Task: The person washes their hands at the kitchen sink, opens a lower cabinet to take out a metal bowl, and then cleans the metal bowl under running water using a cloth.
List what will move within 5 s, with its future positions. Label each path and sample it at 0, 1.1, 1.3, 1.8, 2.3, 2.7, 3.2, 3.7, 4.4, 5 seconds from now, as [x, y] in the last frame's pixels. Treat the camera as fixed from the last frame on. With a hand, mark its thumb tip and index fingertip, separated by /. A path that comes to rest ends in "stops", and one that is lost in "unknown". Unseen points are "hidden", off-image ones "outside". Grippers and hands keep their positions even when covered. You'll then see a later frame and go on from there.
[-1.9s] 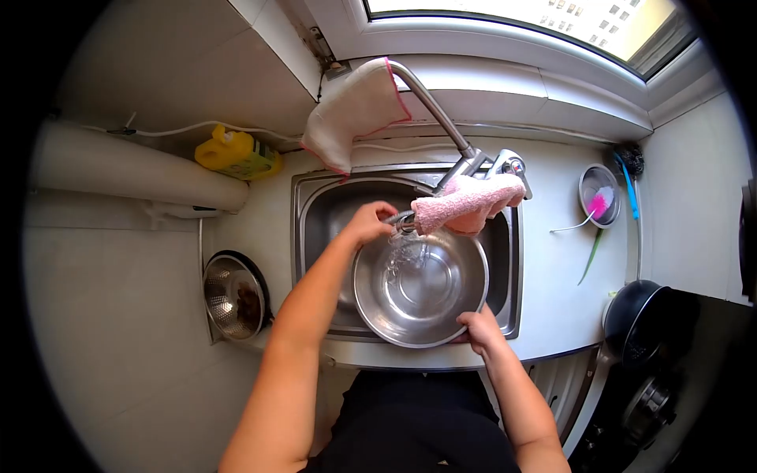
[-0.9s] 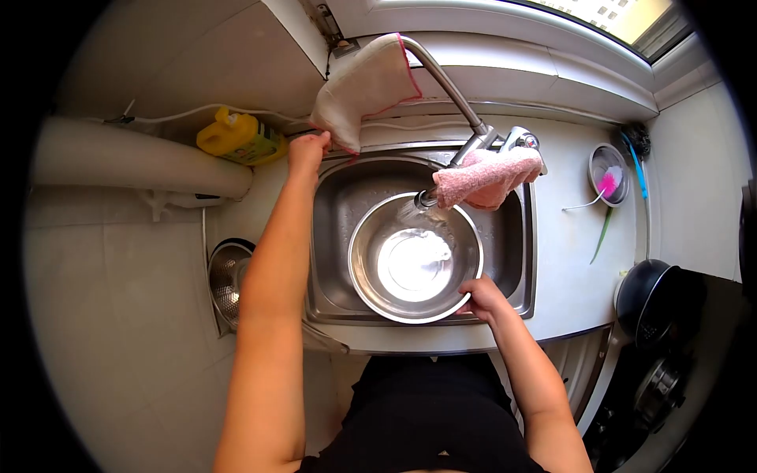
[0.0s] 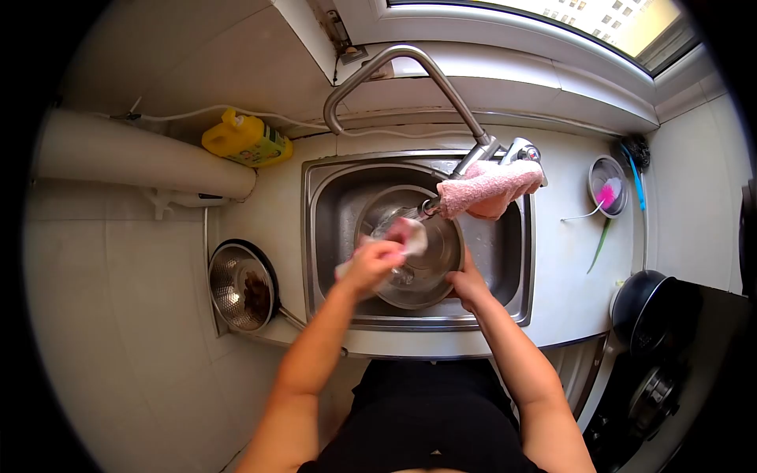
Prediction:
stainless steel bowl: [409, 247] [386, 258] [384, 247] [390, 245] [405, 238] [404, 226] [402, 241] [405, 229] [398, 237] [389, 237]
white cloth with pink trim: [400, 240] [359, 209] [379, 239] [378, 216] [378, 253] [402, 266] [373, 272] [376, 267] [379, 263] [387, 227]
left hand: [399, 261]/[395, 264] [381, 222]/[374, 223] [419, 244]/[420, 236] [407, 213]/[405, 205] [397, 263]/[394, 255] [404, 288]/[408, 269] [378, 285]/[380, 279] [384, 285]/[387, 280] [371, 284]/[381, 263] [424, 231]/[412, 208]
right hand: [446, 277]/[454, 240] [427, 296]/[421, 282] [427, 287]/[421, 270] [425, 289]/[421, 272] [438, 274]/[450, 236] [438, 258]/[448, 227] [437, 266]/[435, 255] [429, 267]/[429, 254] [435, 269]/[435, 243] [422, 276]/[419, 261]

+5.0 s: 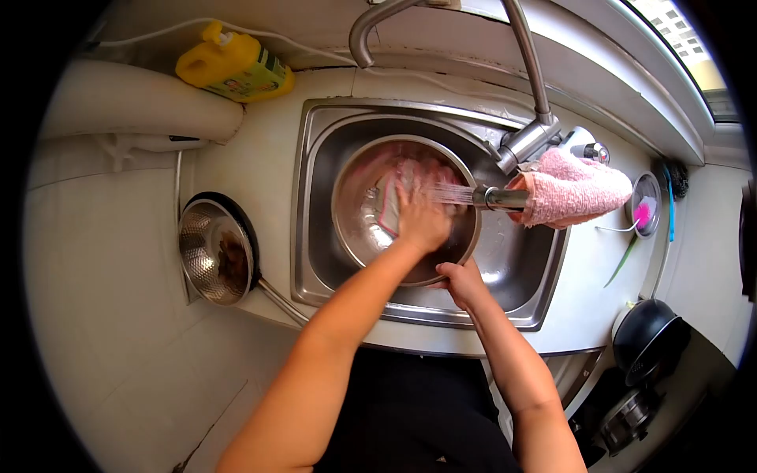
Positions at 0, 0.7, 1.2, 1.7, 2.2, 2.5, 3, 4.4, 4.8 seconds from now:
stainless steel bowl: [406, 210] [421, 227] [420, 210] [402, 211] [413, 180] [439, 229] [443, 214] [450, 221] [445, 222]
white cloth with pink trim: [405, 196] [391, 198] [404, 247] [392, 212] [414, 189] [428, 154] [455, 215] [442, 220] [367, 199]
left hand: [450, 210]/[439, 178] [406, 220]/[410, 190] [407, 277]/[416, 260] [378, 246]/[386, 223] [451, 242]/[445, 201] [430, 152]/[433, 149] [474, 256]/[486, 234] [450, 255]/[458, 227] [342, 187]/[356, 182]
right hand: [440, 265]/[438, 245] [455, 278]/[455, 252] [464, 248]/[458, 238] [421, 235]/[439, 232] [464, 197]/[440, 210] [485, 240]/[460, 257] [501, 222]/[478, 209] [515, 236]/[499, 232] [516, 227]/[495, 224]

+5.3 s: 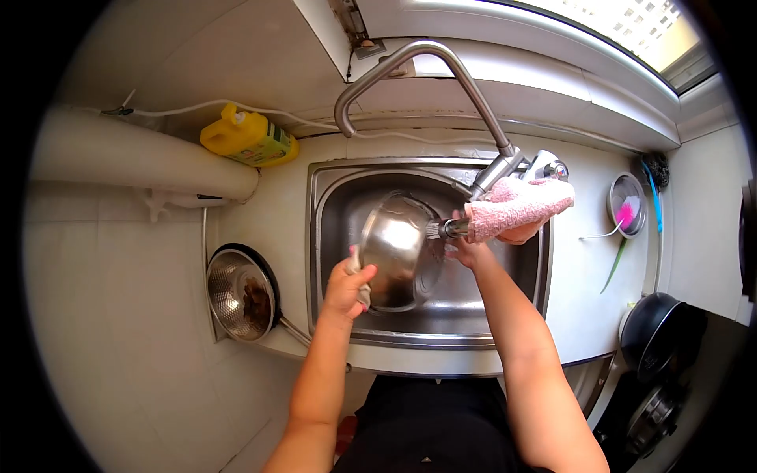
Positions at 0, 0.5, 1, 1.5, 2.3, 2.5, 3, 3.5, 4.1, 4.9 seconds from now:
stainless steel bowl: [400, 252] [402, 254] [412, 260] [406, 241] [418, 244] [417, 259] [424, 260] [423, 263] [433, 258] [413, 256]
white cloth with pink trim: [358, 274] [431, 286] [388, 257] [424, 264] [439, 276] [392, 269] [391, 284] [396, 246] [410, 270] [406, 236]
left hand: [372, 266]/[374, 254] [429, 300]/[433, 291] [387, 272]/[383, 247] [427, 290]/[430, 268] [431, 307]/[437, 281] [373, 298]/[390, 279] [384, 298]/[390, 292] [404, 277]/[401, 250] [409, 301]/[412, 279] [409, 232]/[407, 225]
right hand: [452, 213]/[437, 224] [443, 257]/[436, 263] [455, 294]/[454, 267] [448, 282]/[450, 252] [453, 283]/[453, 259] [464, 284]/[459, 264] [455, 295]/[450, 289] [455, 304]/[458, 280] [463, 302]/[465, 281] [444, 303]/[443, 285]

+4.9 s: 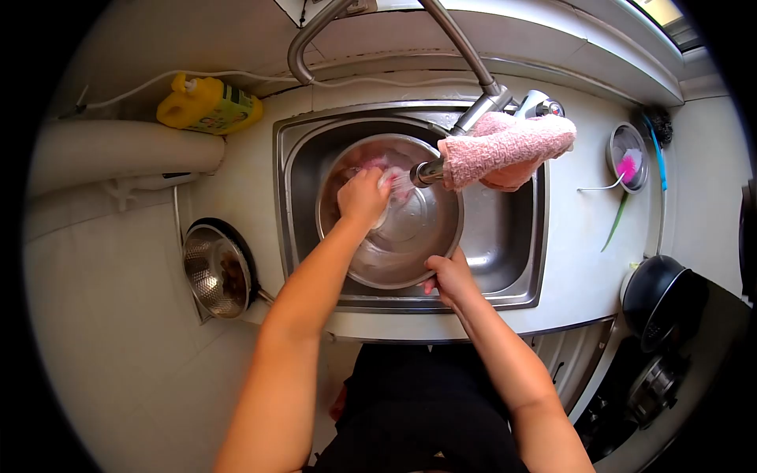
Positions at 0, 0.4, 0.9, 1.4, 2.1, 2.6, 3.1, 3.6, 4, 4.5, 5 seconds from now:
stainless steel bowl: [390, 212] [410, 209] [404, 211] [400, 206] [391, 197] [397, 225] [399, 215] [371, 199] [358, 211] [380, 191] [398, 219]
white cloth with pink trim: [382, 189] [399, 183] [392, 190] [395, 184] [379, 182] [331, 169] [321, 214] [323, 240] [298, 278] [276, 278] [248, 226]
left hand: [385, 185]/[382, 177] [425, 190]/[417, 171] [407, 184]/[397, 174] [421, 196]/[418, 173] [386, 169]/[381, 153] [346, 155]/[341, 176] [337, 212]/[326, 207] [331, 235]/[323, 233] [311, 274]/[296, 271] [268, 270]/[278, 239] [199, 214]/[205, 203]
right hand: [428, 263]/[427, 243] [444, 262]/[443, 243] [441, 263]/[438, 244] [433, 257]/[432, 239] [430, 241]/[432, 224] [441, 255]/[438, 255] [451, 229]/[449, 225] [406, 173]/[407, 182] [401, 176]/[400, 169] [445, 205]/[433, 179] [454, 250]/[447, 249]

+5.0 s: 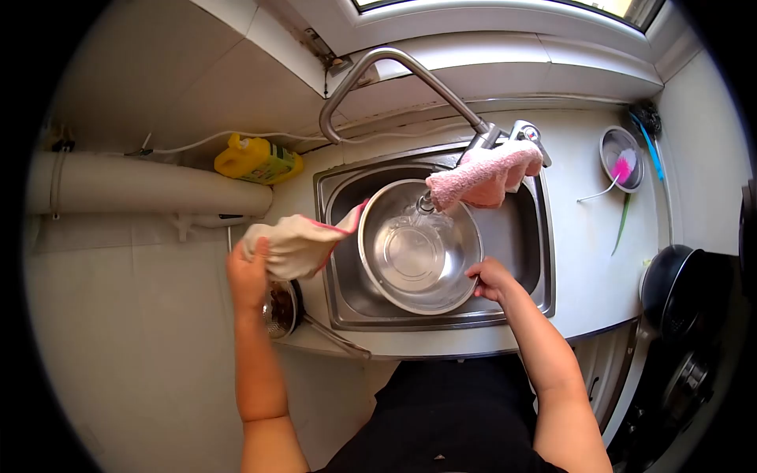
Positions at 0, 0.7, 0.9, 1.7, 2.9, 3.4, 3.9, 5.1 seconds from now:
stainless steel bowl: [420, 247] [422, 249] [426, 253] [423, 245] [421, 218] [422, 257] [406, 235] [399, 269]
white cloth with pink trim: [300, 244] [378, 94] [373, 79] [347, 133] stops
steel gooseneck faucet: [396, 56] [396, 56] [396, 56] [382, 93] [375, 88] stops
left hand: [263, 237]/[266, 231] [327, 86]/[326, 54] [341, 70]/[336, 48] [312, 134]/[316, 137] [404, 248]/[404, 250] [378, 263]/[371, 271] [401, 248]/[401, 248] [352, 298]/[345, 275]
right hand: [468, 269]/[463, 269] [471, 272]/[468, 271] [472, 275]/[469, 274] [466, 271]/[462, 270] [449, 256]/[463, 223] [462, 274]/[461, 272] [449, 248]/[436, 217] [504, 271]/[497, 231]

